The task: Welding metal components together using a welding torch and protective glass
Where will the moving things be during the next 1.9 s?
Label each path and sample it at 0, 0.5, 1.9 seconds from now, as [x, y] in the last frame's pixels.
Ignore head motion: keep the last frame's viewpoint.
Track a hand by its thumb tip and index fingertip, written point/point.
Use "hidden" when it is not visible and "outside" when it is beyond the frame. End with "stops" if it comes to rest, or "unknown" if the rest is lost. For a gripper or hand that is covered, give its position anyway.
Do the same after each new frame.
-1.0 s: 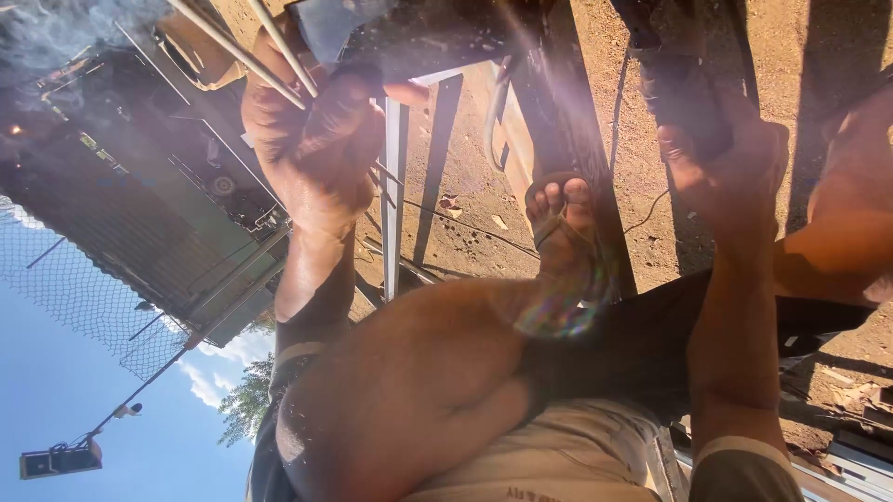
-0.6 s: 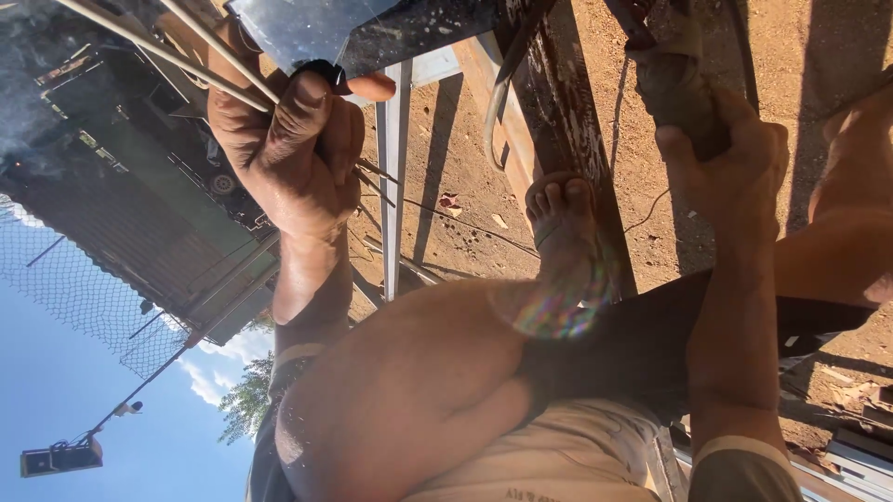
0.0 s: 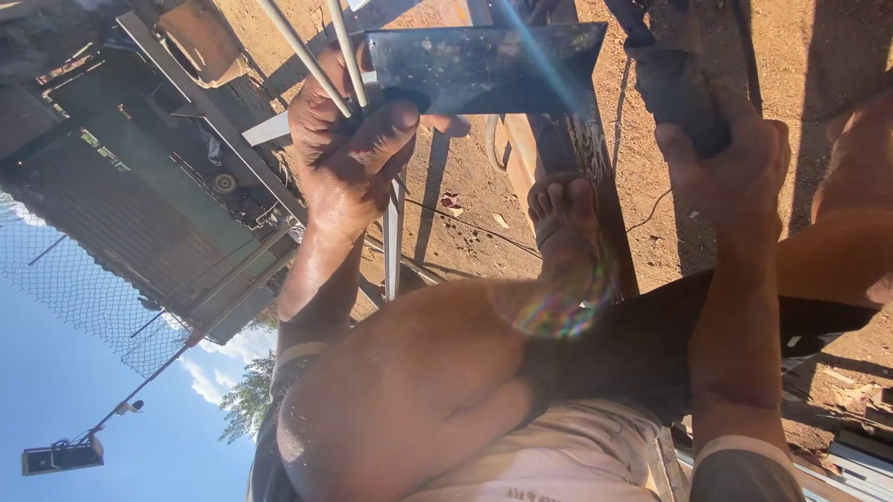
dark rectangular welding glass: [484, 70] [301, 15] [353, 21]
bunch of welding rods: [335, 77] [184, 71] [212, 70]
left hand: [399, 126]/[342, 111] [273, 76]/[199, 13] [302, 86]/[230, 8]
right hand: [662, 127]/[700, 93] [667, 129]/[698, 99] [658, 129]/[688, 110]

